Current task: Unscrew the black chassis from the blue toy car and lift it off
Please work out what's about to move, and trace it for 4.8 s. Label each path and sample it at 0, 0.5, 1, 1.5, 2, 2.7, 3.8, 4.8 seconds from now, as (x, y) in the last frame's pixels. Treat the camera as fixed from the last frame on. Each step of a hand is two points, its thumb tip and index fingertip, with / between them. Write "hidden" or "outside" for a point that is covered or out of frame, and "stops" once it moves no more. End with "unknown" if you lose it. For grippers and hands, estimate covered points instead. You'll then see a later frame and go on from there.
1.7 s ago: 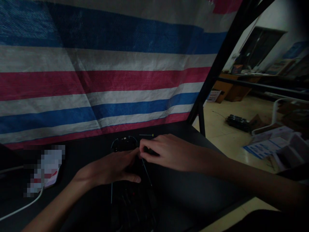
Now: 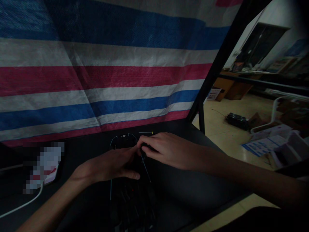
right hand: (144, 151)/(140, 152) (144, 158)/(140, 153) (145, 157)/(141, 155) (144, 156)/(143, 154) (148, 156)/(143, 152) stops

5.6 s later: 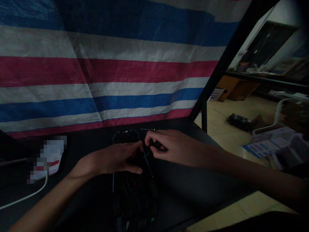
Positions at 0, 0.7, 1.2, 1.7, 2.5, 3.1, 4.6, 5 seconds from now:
black-handled screwdriver: (154, 146) (154, 147) (157, 145) (156, 148) (153, 146) (152, 144) (153, 139) (151, 140)
right hand: (153, 151)/(147, 149) (153, 153)/(146, 149) (151, 147)/(150, 148) (153, 154)/(147, 148) (149, 146)/(148, 145) (150, 149)/(144, 144) (150, 138)/(144, 136) (146, 144)/(142, 141)

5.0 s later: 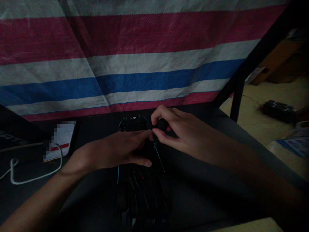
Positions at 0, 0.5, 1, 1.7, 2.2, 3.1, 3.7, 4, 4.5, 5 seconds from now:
black-handled screwdriver: (162, 128) (165, 130) (162, 126) (172, 153) (170, 153) (165, 148) (170, 137) (178, 127) (169, 126) (168, 125)
left hand: (154, 167)/(156, 145) (152, 165)/(151, 149) (150, 157)/(154, 146) (153, 156)/(156, 152) (155, 151)/(155, 148) (155, 147)/(154, 147) (155, 156)/(158, 146) (157, 157)/(159, 146) (159, 155)/(157, 145) (158, 155)/(157, 146)
right hand: (155, 133)/(150, 129) (169, 135)/(167, 141) (154, 119)/(163, 120) (156, 139)/(154, 137) (155, 139)/(154, 137) (161, 142)/(155, 133) (166, 138)/(161, 137) (170, 128)/(171, 128) (160, 129)/(159, 128) (160, 129)/(160, 129)

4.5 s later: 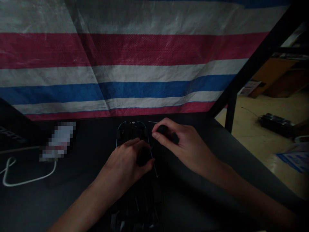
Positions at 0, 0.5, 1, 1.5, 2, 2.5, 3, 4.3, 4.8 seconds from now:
black-handled screwdriver: (161, 132) (161, 131) (158, 136) (160, 138) (157, 138) (157, 139) (157, 138) (156, 138) (166, 136)
right hand: (153, 134)/(152, 134) (154, 134)/(153, 135) (150, 135)/(151, 136) (154, 137)/(152, 138) (151, 140)/(151, 140) (152, 142)/(150, 141) (154, 141)/(148, 137) (150, 138)/(150, 136) (167, 141)/(162, 143)

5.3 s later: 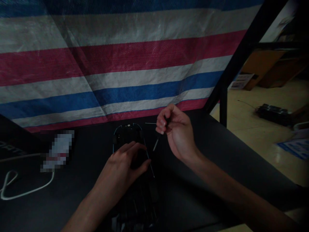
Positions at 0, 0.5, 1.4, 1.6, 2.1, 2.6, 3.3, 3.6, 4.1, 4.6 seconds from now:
black-handled screwdriver: (163, 129) (158, 160) (157, 160) (157, 160) (157, 159) (170, 140) (168, 137) (167, 141) (137, 128) (107, 148)
left hand: (149, 161)/(148, 151) (148, 160)/(146, 155) (145, 151)/(145, 151) (148, 151)/(147, 152) (151, 149)/(148, 154) (163, 150)/(161, 151) (116, 135)/(115, 126) (113, 142)/(108, 124) (113, 152)/(112, 129) (112, 154)/(112, 129)
right hand: (164, 128)/(167, 118) (160, 160)/(149, 151) (158, 161)/(148, 153) (157, 160)/(147, 152) (158, 161)/(148, 151) (172, 142)/(162, 131) (166, 138)/(161, 130) (167, 143)/(161, 134) (128, 127)/(133, 127) (93, 152)/(100, 150)

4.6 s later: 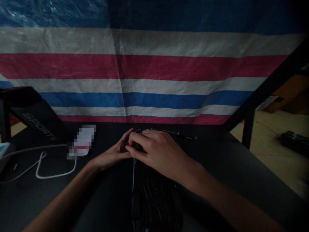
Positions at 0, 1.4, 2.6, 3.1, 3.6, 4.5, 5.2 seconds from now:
black-handled screwdriver: (138, 148) (142, 152) (143, 152) (140, 149) (139, 151) (141, 151) (142, 151)
right hand: (127, 149)/(130, 148) (135, 155)/(131, 152) (137, 155)/(132, 152) (135, 150)/(132, 148) stops

